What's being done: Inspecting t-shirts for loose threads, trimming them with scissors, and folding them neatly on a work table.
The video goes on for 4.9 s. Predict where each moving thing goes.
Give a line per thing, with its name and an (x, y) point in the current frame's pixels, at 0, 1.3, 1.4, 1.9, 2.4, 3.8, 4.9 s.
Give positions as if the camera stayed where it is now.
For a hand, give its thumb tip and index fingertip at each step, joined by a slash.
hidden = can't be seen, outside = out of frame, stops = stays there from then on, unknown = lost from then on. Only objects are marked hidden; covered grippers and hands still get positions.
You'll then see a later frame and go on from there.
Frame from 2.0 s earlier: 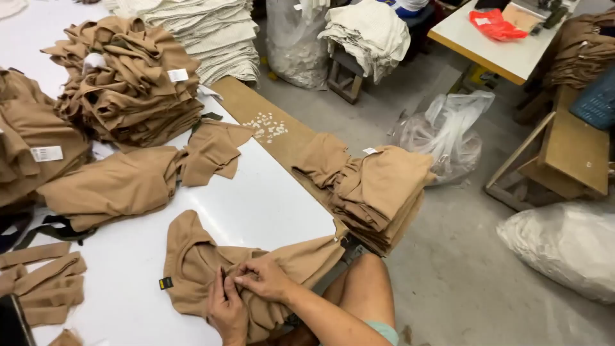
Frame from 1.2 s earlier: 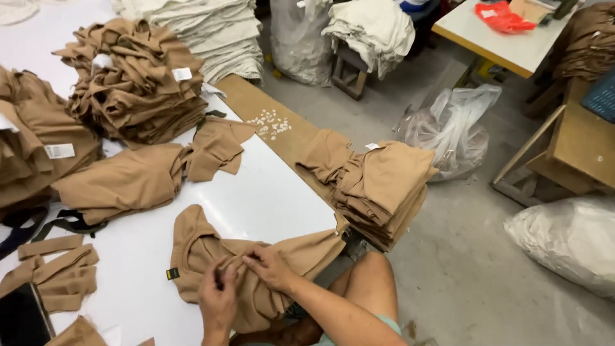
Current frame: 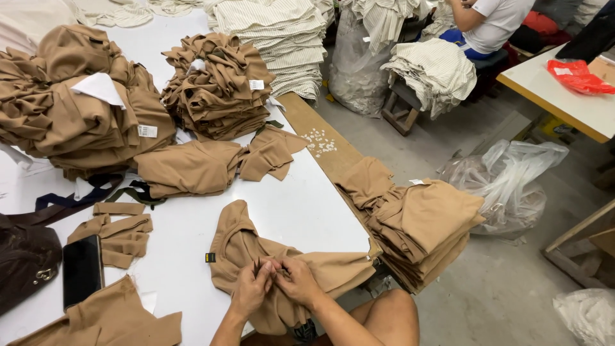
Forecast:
blue thread snips: (258, 267) hidden hidden hidden (256, 290) (245, 301) (264, 301)
left hand: (270, 262)/(278, 269) (272, 275)/(272, 258) (268, 279)/(273, 265) (271, 286)/(272, 272) (260, 290)/(259, 286) (249, 294)/(251, 306) (273, 287)/(280, 296)
right hand: (272, 270)/(277, 273) (273, 271)/(261, 268) (273, 275)/(264, 274) (271, 280)/(273, 287) (267, 288)/(263, 284) (263, 298)/(264, 299) (268, 287)/(275, 289)

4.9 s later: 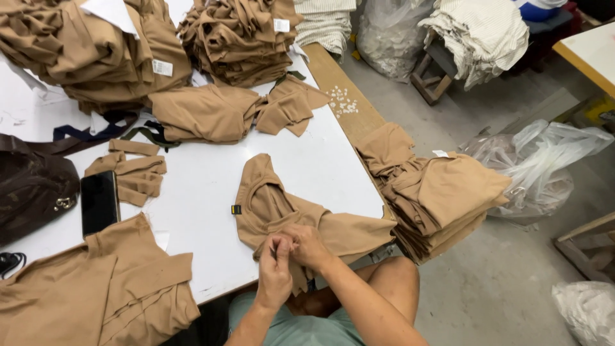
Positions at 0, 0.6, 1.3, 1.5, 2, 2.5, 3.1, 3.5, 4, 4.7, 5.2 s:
tan t-shirt: (298, 221) (299, 223) (299, 221) (299, 222) (295, 221) (306, 216) (308, 226) (277, 228) (281, 234) (286, 238) (296, 226)
blue thread snips: (273, 253) (259, 250) (249, 249) (255, 248) (237, 238) (248, 221) (266, 213) hidden hidden (252, 212) (224, 194)
left hand: (283, 240)/(289, 250) (255, 219)/(265, 232) (241, 221)/(248, 228) (249, 220)/(259, 228) (234, 209)/(240, 218) (268, 218)/(256, 208) (285, 203)/(288, 212) (227, 186)/(232, 195) (254, 203)/(259, 214) (270, 201)/(266, 200) (239, 180)/(238, 177)
right hand: (278, 240)/(283, 243) (281, 239)/(267, 244) (271, 256)/(274, 241) (281, 243)/(274, 236) (307, 223)/(301, 204) (319, 178)/(315, 183) (324, 224)/(318, 206) (289, 195)/(280, 175) (287, 214)/(284, 210) (271, 212)/(271, 207) (249, 193)/(245, 176)

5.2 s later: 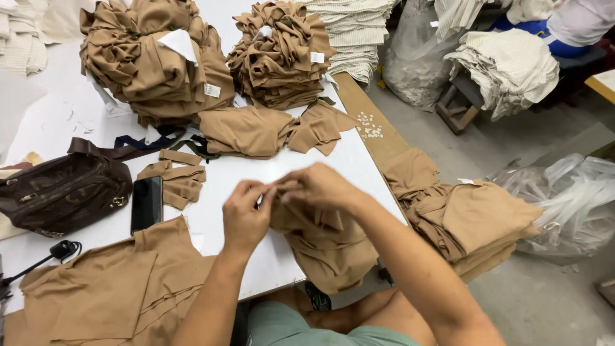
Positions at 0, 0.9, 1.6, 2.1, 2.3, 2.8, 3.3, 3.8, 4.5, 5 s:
blue thread snips: (259, 201) (267, 236) (267, 255) (275, 252) (293, 266) (287, 274) (266, 257) (243, 254) (213, 250) (267, 243)
left hand: (274, 189)/(273, 187) (273, 228)/(274, 236) (273, 228)/(282, 241) (270, 225)/(280, 232) (292, 240)/(298, 252) (288, 237)/(290, 251) (257, 229)/(261, 241) (241, 213)/(249, 221) (246, 242)/(265, 235) (258, 211)/(269, 222)
right hand: (281, 202)/(278, 187) (291, 233)/(281, 224) (292, 247)/(289, 242) (307, 219)/(309, 203) (292, 263)/(296, 257) (305, 260)/(300, 258) (301, 260)/(306, 262) (323, 256)/(333, 261) (313, 245)/(327, 252) (296, 235)/(301, 239)

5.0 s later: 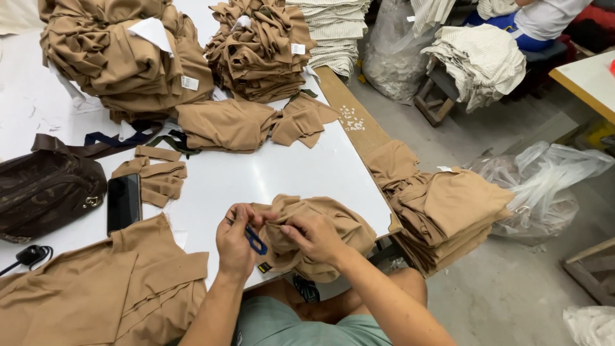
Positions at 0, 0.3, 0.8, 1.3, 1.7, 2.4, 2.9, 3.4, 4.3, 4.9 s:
tan t-shirt: (309, 235) (306, 240) (309, 249) (311, 246) (312, 228) (306, 181) (312, 212) (316, 235) stops
blue thread snips: (252, 236) (221, 207) (273, 205) (271, 205) (230, 165) (229, 176) (228, 183) hidden hidden (246, 200)
left hand: (241, 205)/(253, 215) (209, 176)/(219, 181) (265, 166)/(274, 174) (267, 159)/(278, 167) (221, 109)/(234, 117) (209, 109)/(228, 100) (216, 169)/(227, 166) (278, 208)/(280, 209) (262, 185)/(278, 189) (233, 161)/(242, 174)
right hand: (281, 227)/(287, 231) (306, 215)/(305, 225) (277, 229)/(285, 209) (278, 214)/(278, 206) (291, 161)/(299, 158) (316, 89)/(324, 108) (337, 175)/(345, 180) (287, 228)/(291, 211) (304, 205)/(311, 208) (321, 213)/(330, 218)

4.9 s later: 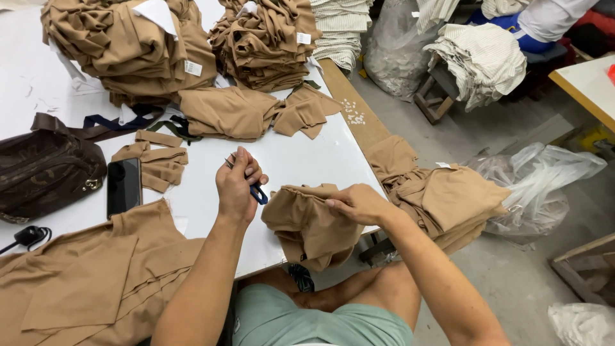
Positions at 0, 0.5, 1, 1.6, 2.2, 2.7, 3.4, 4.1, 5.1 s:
tan t-shirt: (312, 226) (309, 218) (318, 228) (291, 235) (312, 214) (335, 205) (321, 205) (325, 210) (316, 220)
blue thread snips: (252, 185) (266, 188) hidden hidden hidden hidden hidden hidden hidden
left hand: (240, 146)/(249, 160) (267, 148)/(272, 165) (322, 205)/(317, 202) (280, 169)/(277, 172) (214, 114)/(222, 121) (276, 226)/(284, 231) (301, 249)/(314, 252) (272, 201)/(272, 195) (273, 220)/(261, 220)
right hand: (325, 202)/(333, 208) (306, 231)/(305, 209) (315, 207)/(323, 216) (331, 191)/(327, 169) (350, 158)/(349, 160) (312, 168)/(314, 140) (371, 283)/(367, 283) (332, 234)/(329, 229) (308, 233)/(333, 203)

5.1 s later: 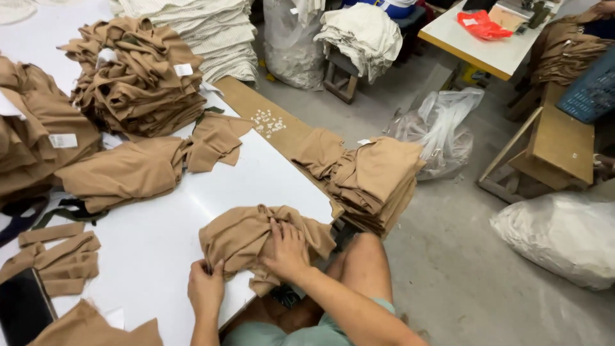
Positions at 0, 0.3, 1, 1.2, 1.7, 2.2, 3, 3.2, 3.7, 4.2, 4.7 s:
tan t-shirt: (261, 242) (242, 224) (234, 233) (227, 246) (231, 251) (240, 235) stops
blue thread snips: hidden hidden hidden hidden (201, 290) (209, 252) (199, 258) (203, 253) stops
left hand: (220, 260)/(208, 265) (182, 220)/(177, 222) (244, 260)/(243, 255) (213, 259)/(212, 257) (213, 283)/(217, 271) (216, 245)/(210, 250) (209, 245)/(198, 258) (213, 243)/(204, 260) stops
right hand: (259, 258)/(272, 218) (226, 195)/(228, 170) (243, 260)/(245, 258) (235, 270)/(226, 264) (272, 224)/(260, 218) (256, 231)/(256, 229) stops

